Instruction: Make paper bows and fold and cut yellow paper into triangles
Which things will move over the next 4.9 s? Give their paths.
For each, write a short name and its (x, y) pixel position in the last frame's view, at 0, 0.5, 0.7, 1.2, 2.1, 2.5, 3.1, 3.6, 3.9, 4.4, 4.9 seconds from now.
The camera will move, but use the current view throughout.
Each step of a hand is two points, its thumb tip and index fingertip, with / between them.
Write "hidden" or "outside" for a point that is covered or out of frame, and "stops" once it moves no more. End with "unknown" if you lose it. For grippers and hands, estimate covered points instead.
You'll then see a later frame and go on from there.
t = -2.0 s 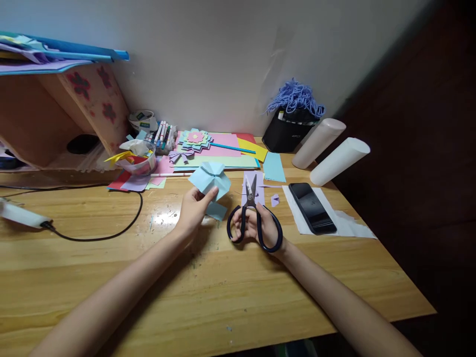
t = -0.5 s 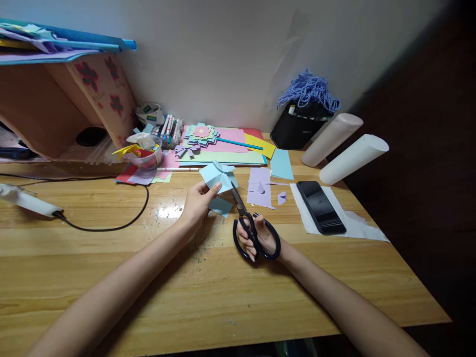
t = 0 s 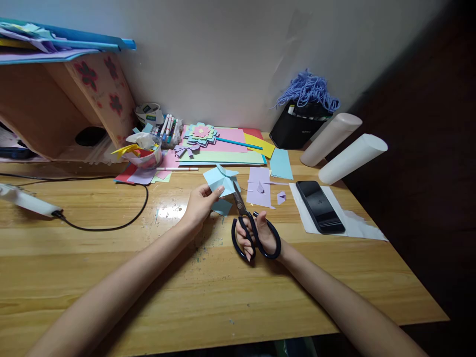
black-handled scissors: (246, 217) (246, 217) (246, 216) (246, 215) (245, 219) (280, 194) (272, 196) (274, 198) (276, 198) (252, 205) (248, 209)
folded light blue paper bow piece: (222, 180) (221, 180) (222, 181) (223, 180) (224, 177) (227, 202) (237, 212) (243, 194) (240, 192) (205, 178) (212, 184)
left hand: (226, 187)/(226, 188) (226, 187)/(226, 189) (227, 189)/(228, 190) (227, 189)/(228, 191) (219, 181)/(219, 185) (223, 189)/(221, 192) (219, 178)/(232, 192) (247, 212)/(246, 209) (243, 203)/(236, 211) (216, 180)/(213, 200) (224, 187)/(220, 206)
right hand: (263, 211)/(243, 235) (261, 212)/(243, 235) (263, 210)/(242, 234) (256, 213)/(243, 233) (259, 219)/(242, 237) (264, 191)/(262, 202) (249, 212)/(262, 207) (250, 205)/(261, 203) (250, 205)/(262, 204) (243, 223)/(259, 216) (239, 225)/(254, 219)

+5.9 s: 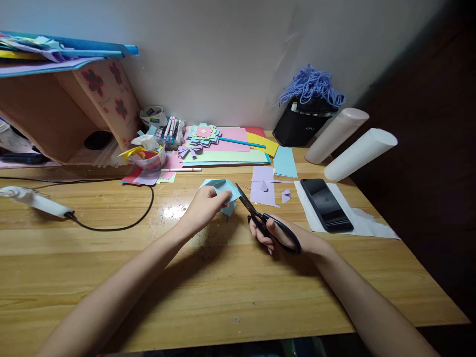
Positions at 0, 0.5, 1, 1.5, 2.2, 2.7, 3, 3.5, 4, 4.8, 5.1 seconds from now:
right hand: (272, 222)/(257, 237) (267, 223)/(260, 238) (265, 223)/(259, 235) (260, 223)/(258, 232) (263, 227)/(260, 238) (258, 226)/(255, 239) (262, 223)/(252, 238) (264, 224)/(252, 237) (258, 225)/(253, 236) (265, 228)/(252, 237) (262, 227)/(253, 240)

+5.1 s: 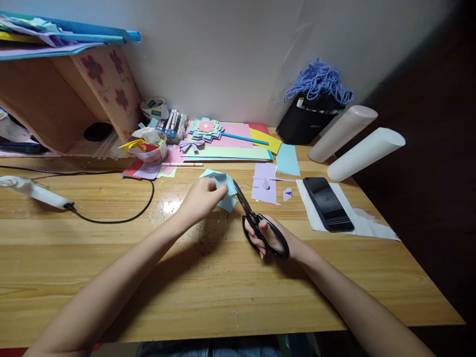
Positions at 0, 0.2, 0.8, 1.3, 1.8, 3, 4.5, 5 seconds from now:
black-handled scissors: (251, 216) (251, 216) (251, 215) (250, 216) (250, 217) (251, 219) (260, 210) (281, 186)
folded light blue paper bow piece: (220, 183) (222, 185) (224, 186) (222, 181) (216, 181) (220, 187) (210, 170) (238, 200)
left hand: (227, 188)/(216, 199) (228, 191)/(220, 203) (228, 190)/(218, 202) (227, 179)/(227, 182) (229, 178)/(227, 176) (233, 183)/(229, 183) (217, 169)/(219, 171) (237, 205)/(234, 211)
right hand: (265, 224)/(254, 236) (261, 224)/(253, 236) (254, 226)/(253, 234) (252, 228)/(255, 234) (263, 227)/(252, 237) (269, 223)/(249, 238) (275, 216)/(257, 228) (285, 191)/(292, 190)

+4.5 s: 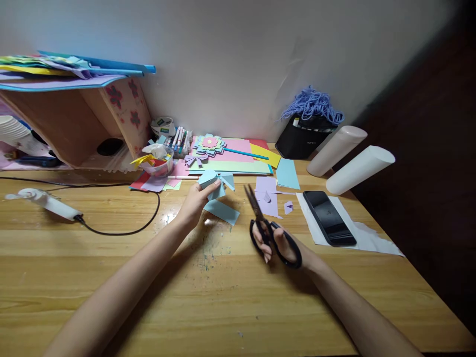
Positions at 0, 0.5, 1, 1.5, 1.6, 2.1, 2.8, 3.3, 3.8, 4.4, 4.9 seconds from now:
black-handled scissors: (263, 223) (282, 199) stops
folded light blue paper bow piece: (216, 183) (241, 213) (243, 217) (248, 217) (248, 216) (250, 221) (249, 223) (249, 223) (248, 223) (248, 221) (250, 218)
left hand: (222, 183)/(224, 185) (240, 218)/(238, 224) (241, 220)/(245, 212) (244, 222)/(247, 222) (243, 222)/(249, 222) (245, 219)/(251, 221) (246, 226)/(250, 215) (247, 233)/(251, 215) (247, 233)/(250, 217) (247, 232)/(249, 216) (248, 224)/(241, 220)
right hand: (277, 229)/(260, 241) (286, 204)/(294, 203) (259, 228)/(249, 225) (257, 217)/(258, 219) (257, 217)/(258, 219) (256, 219)/(256, 215) (249, 226)/(250, 227) (251, 227)/(250, 226) (248, 225)/(247, 224) (248, 224)/(246, 223) (253, 218)/(258, 225)

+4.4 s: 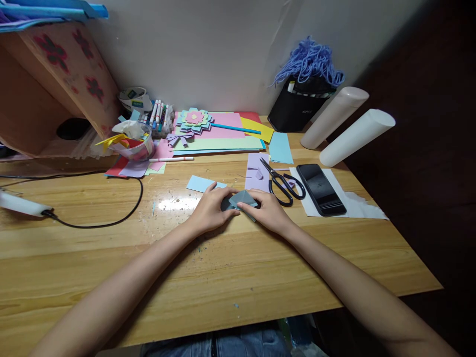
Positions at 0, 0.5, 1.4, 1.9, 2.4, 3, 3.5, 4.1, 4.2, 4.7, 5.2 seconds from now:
folded light blue paper bow piece: (239, 200) (241, 197) (240, 203) (230, 202) (249, 201) (242, 193) stops
left hand: (239, 212)/(240, 195) (240, 203)/(232, 200) (233, 206)/(232, 206) (223, 186)/(220, 192) (245, 201)/(247, 217) (236, 194)/(231, 204) (240, 203)/(232, 201) (240, 201)/(233, 203) (239, 199)/(232, 204) (240, 196)/(237, 201) (245, 205)/(240, 201)
right hand: (240, 204)/(238, 203) (245, 197)/(250, 204) (241, 204)/(246, 208) (240, 205)/(241, 206) (255, 204)/(246, 203) (245, 200)/(246, 193) (244, 201)/(249, 206) (243, 198)/(248, 202) (243, 199)/(248, 202) (242, 199)/(247, 201) (245, 196)/(246, 196)

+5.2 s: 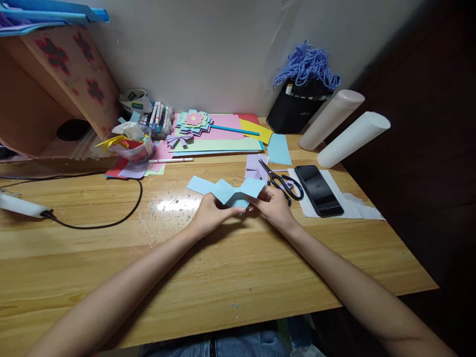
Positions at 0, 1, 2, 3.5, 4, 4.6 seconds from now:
folded light blue paper bow piece: (238, 194) (236, 195) (216, 198) (221, 199) stops
left hand: (244, 206)/(239, 202) (234, 193)/(234, 193) (212, 204)/(208, 190) (222, 205)/(220, 209) stops
right hand: (244, 197)/(244, 196) (244, 199)/(242, 194) (238, 216)/(232, 212) (232, 201)/(234, 203) stops

